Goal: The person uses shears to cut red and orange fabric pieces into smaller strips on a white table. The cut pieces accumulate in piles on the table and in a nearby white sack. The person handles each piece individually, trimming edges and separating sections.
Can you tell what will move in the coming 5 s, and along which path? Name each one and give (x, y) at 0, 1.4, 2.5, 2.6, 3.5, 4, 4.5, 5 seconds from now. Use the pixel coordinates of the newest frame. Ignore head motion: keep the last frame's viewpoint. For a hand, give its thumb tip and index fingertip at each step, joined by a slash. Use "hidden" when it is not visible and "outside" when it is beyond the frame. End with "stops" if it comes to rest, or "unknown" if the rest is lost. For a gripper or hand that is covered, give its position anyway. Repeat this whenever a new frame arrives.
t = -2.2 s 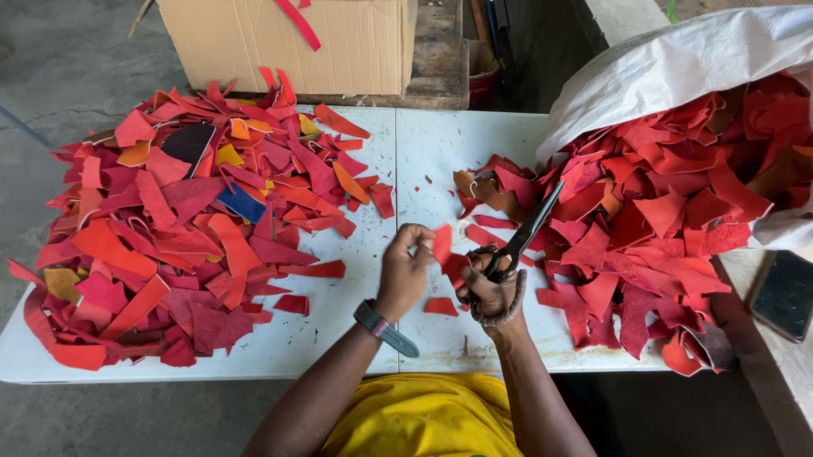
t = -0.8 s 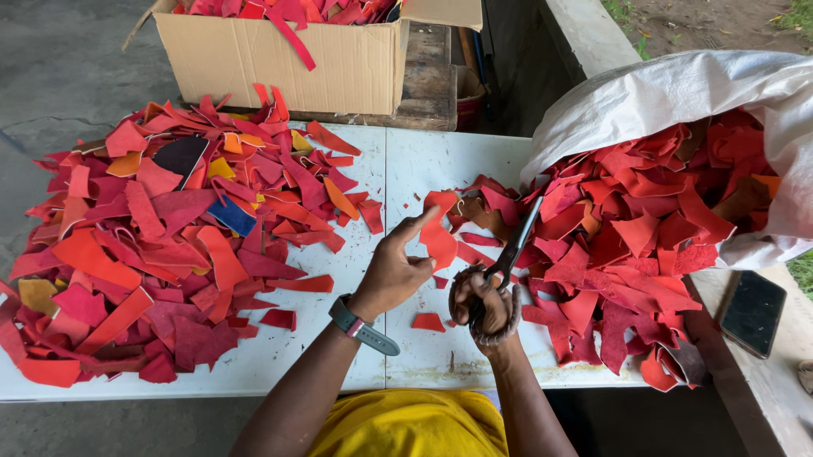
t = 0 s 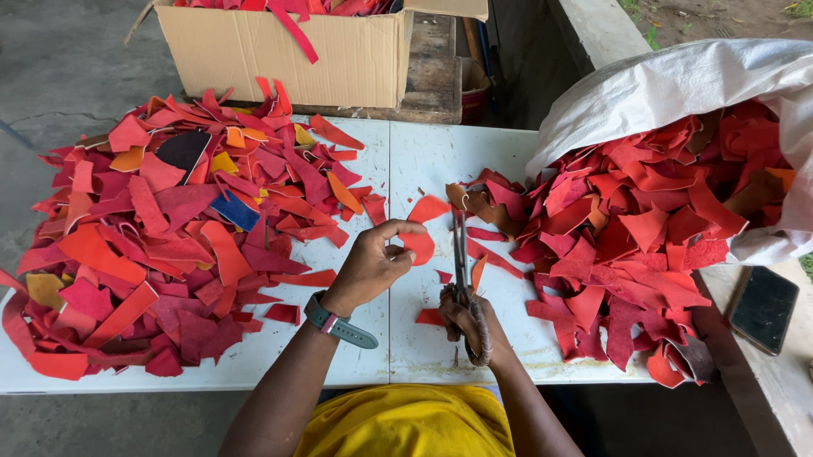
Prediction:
black metal shears: (462, 282) (474, 294) (440, 284) (441, 285) (447, 287) (448, 289) (459, 288) (464, 280)
notched red-orange scrap: (420, 231) (418, 224) (429, 223) (429, 224) (437, 234) (438, 236) (450, 255) (450, 253)
left hand: (411, 255)/(424, 232) (412, 240)/(419, 219) (432, 254)/(430, 214) (434, 254)/(432, 215) (442, 264)/(441, 224) (441, 264)/(440, 226) (453, 285)/(454, 246) (451, 280)/(453, 244)
right hand: (447, 305)/(442, 307) (453, 323)/(453, 329) (425, 309)/(425, 310) (425, 306)/(424, 311) (431, 307)/(431, 318) (432, 304)/(434, 325) (442, 305)/(439, 320) (444, 301)/(443, 319)

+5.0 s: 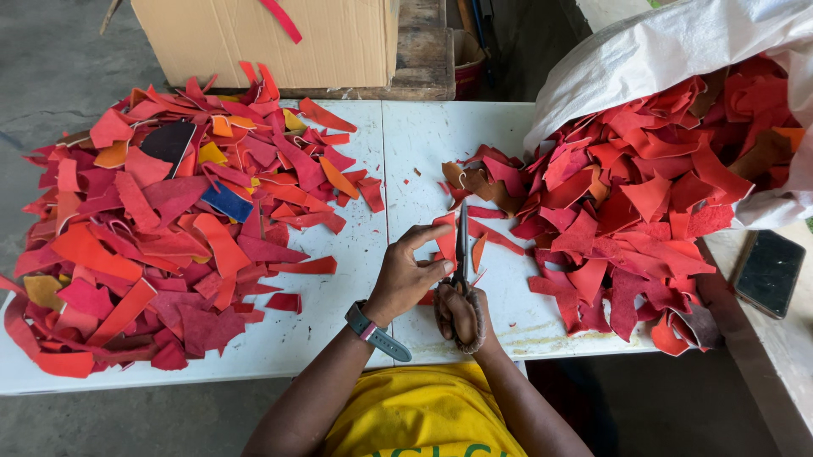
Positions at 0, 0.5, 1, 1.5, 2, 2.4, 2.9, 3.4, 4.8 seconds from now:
black metal shears: (462, 264) (456, 271) (466, 272) (509, 259) (541, 256) (538, 255) (530, 254) (488, 233) (458, 271)
notched red-orange scrap: (446, 237) (442, 236) (450, 256) (355, 175) hidden hidden hidden hidden hidden
small red-orange polygonal offcut: hidden hidden hidden (442, 264) (445, 263) (450, 254) (423, 232) (450, 258) (429, 229)
left hand: (449, 265)/(449, 228) (446, 258)/(445, 227) (456, 274)/(457, 241) (366, 193)/(354, 163) (441, 260)/(427, 250) (448, 258)/(438, 248) (419, 241)/(423, 207) (444, 272)/(442, 241) (423, 228)/(418, 220)
right hand: (444, 287)/(444, 305) (437, 293)/(436, 293) (447, 293)/(441, 311) (491, 281)/(485, 299) (521, 271)/(516, 290) (516, 268)/(510, 289) (507, 271)/(499, 282) (448, 262)/(445, 259) (447, 298)/(436, 304)

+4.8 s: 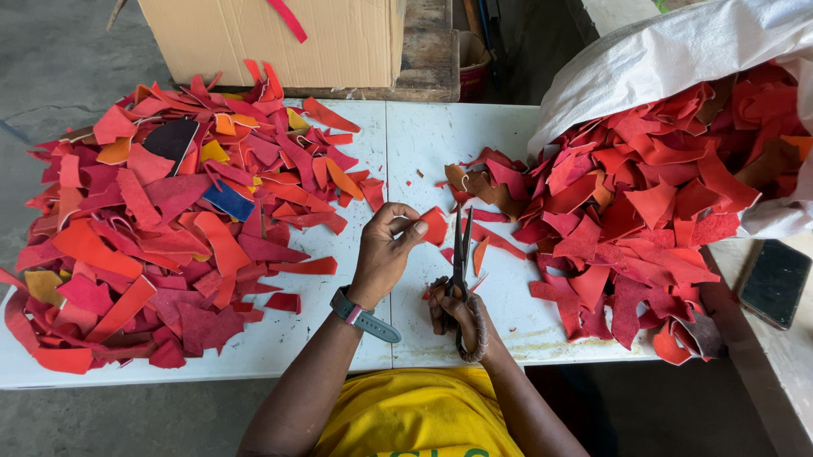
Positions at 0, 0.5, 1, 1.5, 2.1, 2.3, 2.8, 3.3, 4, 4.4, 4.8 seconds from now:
black metal shears: (460, 270) (606, 246) (592, 258) (564, 254) (499, 266) (482, 269) (460, 274) stops
small red-orange polygonal offcut: (433, 227) (491, 302) (484, 369) stops
long red-orange strip: (495, 240) (495, 240) (499, 264) (471, 202) (448, 194) (449, 195) (445, 190) (439, 193) (447, 231) (446, 245) (450, 257)
left hand: (427, 226)/(422, 218) (487, 320)/(495, 306) (502, 275)/(504, 274) (459, 219)/(465, 189) (449, 226)/(450, 177) (452, 225)/(461, 186) (454, 221)/(453, 179) (448, 226)/(448, 183) (445, 235)/(449, 195) (450, 248)/(451, 206) (451, 266)/(451, 213)
right hand: (449, 297)/(437, 303) (577, 274)/(561, 271) (567, 280)/(544, 279) (534, 279)/(519, 277) (475, 292)/(470, 299) (466, 298)/(456, 298) (446, 299)/(444, 287) (443, 295)/(442, 299) (442, 290)/(438, 294) (440, 289)/(440, 298) (443, 289)/(443, 299)

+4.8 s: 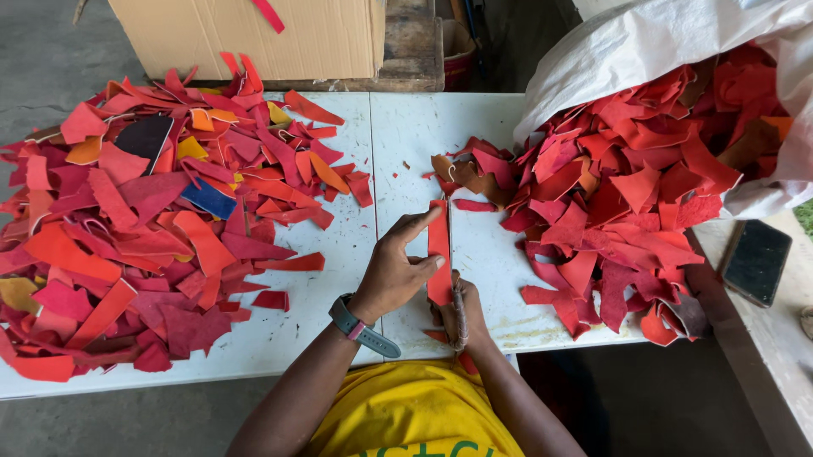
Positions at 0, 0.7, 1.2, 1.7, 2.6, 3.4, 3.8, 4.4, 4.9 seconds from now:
black metal shears: (453, 273) (536, 246) (555, 252) (530, 258) (530, 250) stops
long red-orange strip: (438, 251) (317, 190) stops
irregular tan leather piece: (469, 176) (469, 176) (469, 176) (462, 176) (456, 246) (467, 232) (449, 223) (452, 284) (405, 277)
left hand: (440, 260)/(438, 206) (375, 281)/(358, 217) (521, 283)/(511, 282) (490, 206)/(483, 172) (424, 227)/(428, 219) (444, 226)/(440, 213) (439, 237)/(450, 230) (457, 286)/(463, 247) (416, 229)/(418, 208)
right hand: (434, 283)/(435, 294) (515, 266)/(514, 287) (531, 265)/(525, 284) (508, 272)/(505, 285) (507, 261)/(502, 276) (504, 265)/(500, 280) (502, 264)/(497, 275) (498, 264)/(497, 279) (501, 268)/(496, 283)

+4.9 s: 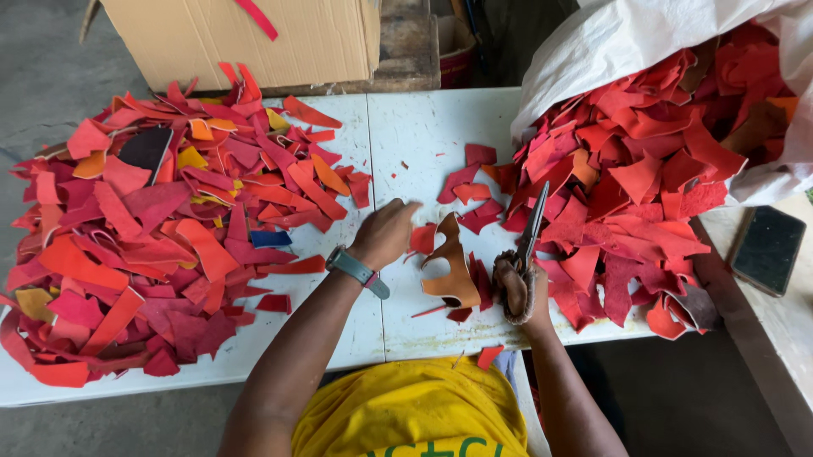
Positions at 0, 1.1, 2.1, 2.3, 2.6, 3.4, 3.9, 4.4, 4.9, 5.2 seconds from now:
black metal shears: (526, 246) (519, 256) (445, 267) (446, 268) (450, 266) (462, 263) (471, 256) (513, 248) (530, 248) (534, 247)
irregular tan leather piece: (452, 267) (452, 267) (452, 267) (452, 267) (452, 267) (452, 267) (452, 267) (452, 267) (390, 249) (430, 224)
hourglass-shaped red-orange scrap: (417, 239) (405, 186) (419, 185) (420, 183) (428, 188) (445, 226) (455, 246) (309, 154) hidden hidden
left hand: (417, 227)/(418, 206) (410, 213)/(406, 171) (426, 218)/(422, 168) (424, 217)/(421, 169) (433, 223)/(431, 173) (446, 241)/(445, 195) (458, 261)/(460, 213) (333, 172)/(303, 133) (376, 257)/(401, 247) (420, 237)/(418, 223)
right hand: (503, 263)/(499, 279) (488, 277)/(492, 287) (429, 291)/(434, 303) (426, 294)/(425, 293) (434, 290)/(433, 300) (437, 281)/(436, 287) (446, 281)/(441, 287) (490, 271)/(487, 290) (508, 264)/(502, 279) (511, 263)/(504, 277)

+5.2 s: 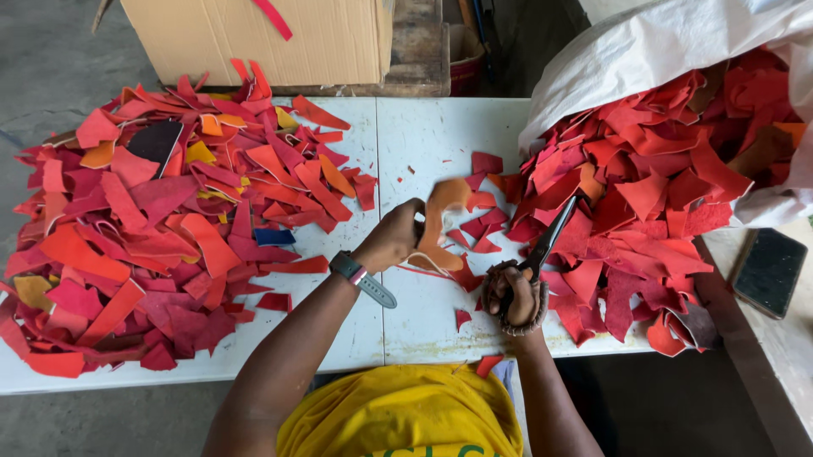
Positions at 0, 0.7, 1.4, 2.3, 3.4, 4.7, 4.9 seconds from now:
black metal shears: (537, 256) (535, 258) (486, 250) (486, 254) (503, 253) stops
irregular tan leather piece: (436, 228) (419, 245) (437, 272) (429, 251) (429, 237) (423, 235) (421, 231)
left hand: (426, 240)/(424, 226) (427, 226)/(419, 214) (444, 254)/(440, 243) (414, 210)/(413, 181) (397, 188)/(391, 162) (390, 178)/(387, 159) (386, 178)/(383, 158)
right hand: (514, 271)/(506, 285) (510, 265)/(503, 285) (453, 285)/(446, 272) (446, 285)/(445, 278) (458, 285)/(458, 274) stops

